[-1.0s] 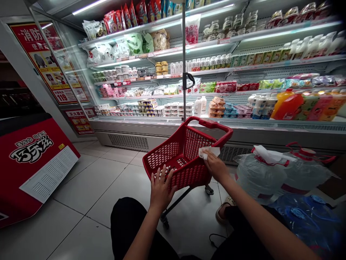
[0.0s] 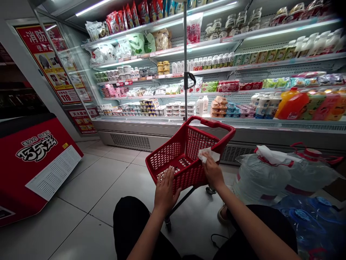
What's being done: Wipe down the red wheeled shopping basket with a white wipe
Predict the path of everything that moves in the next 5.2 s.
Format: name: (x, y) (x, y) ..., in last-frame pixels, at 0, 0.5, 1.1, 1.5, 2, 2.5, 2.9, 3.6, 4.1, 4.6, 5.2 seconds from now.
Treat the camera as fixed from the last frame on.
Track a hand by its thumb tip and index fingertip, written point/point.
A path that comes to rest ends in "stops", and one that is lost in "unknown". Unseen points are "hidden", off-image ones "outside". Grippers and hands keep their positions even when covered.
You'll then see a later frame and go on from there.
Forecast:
red wheeled shopping basket: (188, 155) (189, 155) (189, 154) (189, 155) (192, 155) (192, 155) (192, 155) (195, 156) (196, 157) (194, 157) (187, 155)
white wipe: (208, 155) (194, 165) (183, 174) (200, 161) (182, 174) (203, 161) (193, 168) (199, 162) (193, 168) (207, 159) (192, 167)
left hand: (179, 186)/(174, 169) (178, 186)/(177, 170) (176, 187)/(174, 171) (171, 186)/(168, 171) (170, 186)/(169, 171) (169, 186)/(170, 172) (169, 187)/(172, 173) (172, 187)/(173, 173) (172, 186)/(173, 172) (172, 186)/(174, 173) (178, 188)/(177, 172)
right hand: (203, 162)/(200, 152) (194, 174)/(185, 165) (182, 185)/(172, 177) (197, 170)/(193, 160) (184, 185)/(174, 175) (203, 169)/(199, 158) (190, 177)/(184, 168) (200, 167)/(194, 160) (191, 179)/(185, 168) (203, 167)/(198, 157) (191, 178)/(184, 169)

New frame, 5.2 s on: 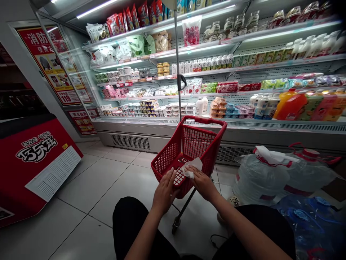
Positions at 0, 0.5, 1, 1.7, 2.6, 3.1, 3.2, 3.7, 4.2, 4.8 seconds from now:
white wipe: (192, 167) (191, 179) (203, 178) (207, 174) (217, 174) (191, 177) (196, 178) (211, 176) (218, 173) (206, 179)
left hand: (178, 188)/(177, 172) (183, 180)/(183, 172) (179, 183)/(180, 170) (181, 185)/(181, 171) (179, 188)/(184, 173) (179, 191)/(184, 174) (178, 190)/(184, 174) (183, 179)/(184, 176) (190, 182)/(192, 179) (184, 181)/(194, 169)
right hand: (191, 178)/(183, 169) (193, 189)/(186, 176) (201, 188)/(196, 176) (211, 186)/(207, 175) (215, 186)/(212, 174) (192, 189)/(183, 178) (199, 190)/(189, 179) (214, 189)/(208, 177) (217, 184)/(215, 172) (207, 192)/(202, 179)

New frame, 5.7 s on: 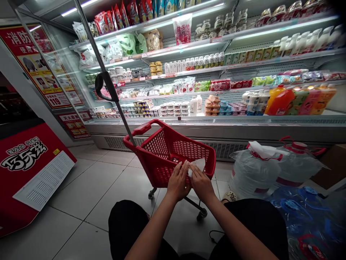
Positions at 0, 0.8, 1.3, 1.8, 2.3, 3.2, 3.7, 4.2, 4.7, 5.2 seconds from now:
white wipe: (197, 166) (195, 162) (210, 164) (194, 162) (215, 165) (223, 166) (205, 176) (207, 165) (191, 181) (202, 170)
left hand: (187, 183)/(189, 164) (177, 175)/(182, 158) (176, 175)/(179, 158) (176, 175)/(180, 158) (177, 176)/(181, 159) (175, 174)/(179, 158) (186, 175)/(184, 165) (178, 175)/(177, 170) (185, 182)/(176, 166) (182, 184)/(177, 168)
right hand: (193, 176)/(187, 166) (190, 170)/(187, 160) (205, 172)/(202, 161) (191, 172)/(186, 161) (208, 172)/(205, 162) (219, 173)/(216, 165) (202, 186)/(196, 175) (205, 170)/(202, 172) (193, 196)/(184, 183) (205, 178)/(199, 167)

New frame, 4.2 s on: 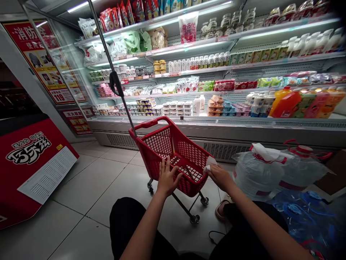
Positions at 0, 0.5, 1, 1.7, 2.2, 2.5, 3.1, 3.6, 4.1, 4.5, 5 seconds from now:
red wheeled shopping basket: (173, 154) (173, 153) (173, 154) (172, 155) (175, 155) (178, 154) (184, 154) (182, 155) (177, 156) (179, 151) (180, 150)
white wipe: (210, 165) (193, 180) (205, 170) (190, 185) (191, 187) (187, 189) (198, 179) (206, 175) (197, 180) (189, 173) (193, 165)
left hand: (180, 174)/(179, 169) (187, 182)/(179, 165) (184, 183)/(180, 167) (178, 187)/(177, 172) (176, 188)/(177, 173) (177, 186)/(182, 173) (185, 193)/(185, 173) (177, 189)/(179, 171) (167, 181)/(160, 166) (162, 170)/(159, 159) (176, 174)/(176, 164)
right hand: (207, 170)/(205, 172) (195, 195)/(187, 182) (207, 178)/(202, 167) (191, 199)/(181, 186) (191, 200)/(180, 188) (191, 200)/(179, 188) (196, 191)/(190, 179) (212, 186)/(203, 176) (195, 191)/(189, 183) (192, 183)/(182, 174) (197, 174)/(187, 167)

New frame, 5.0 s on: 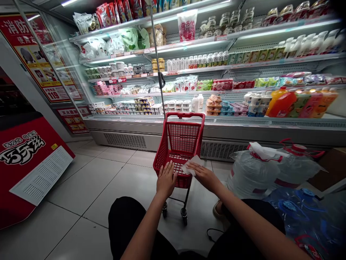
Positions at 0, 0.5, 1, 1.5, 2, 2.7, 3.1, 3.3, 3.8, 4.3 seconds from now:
white wipe: (191, 165) (189, 170) (193, 163) (195, 158) (187, 172) (179, 168) (188, 158) (180, 166) (180, 162) (191, 154)
left hand: (175, 173)/(175, 163) (174, 174)/(172, 164) (176, 174)/(172, 162) (182, 181)/(180, 167) (186, 183)/(177, 166) (177, 180)/(168, 164) (173, 178)/(165, 163) (178, 177)/(170, 163) (173, 177)/(170, 165) (173, 178)/(170, 164)
right hand: (196, 173)/(185, 167) (192, 179)/(181, 172) (195, 172)/(186, 164) (197, 165)/(188, 159) (190, 182)/(180, 175) (183, 177)/(174, 170) (191, 167)/(184, 158) (182, 176)/(173, 167) (183, 170)/(176, 161) (193, 162)/(187, 154)

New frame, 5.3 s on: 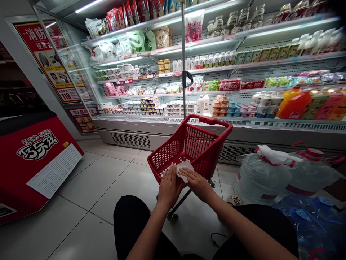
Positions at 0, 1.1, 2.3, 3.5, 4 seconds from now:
white wipe: (184, 170) (191, 163) (195, 178) (187, 173) (203, 172)
left hand: (183, 182)/(176, 165) (179, 180)/(179, 170) (174, 187)/(179, 170) (171, 185)/(176, 166) (175, 186)/(182, 168)
right hand: (189, 181)/(178, 173) (192, 171)/(185, 162) (200, 191)/(189, 179) (190, 184)/(179, 174) (205, 183)/(200, 170)

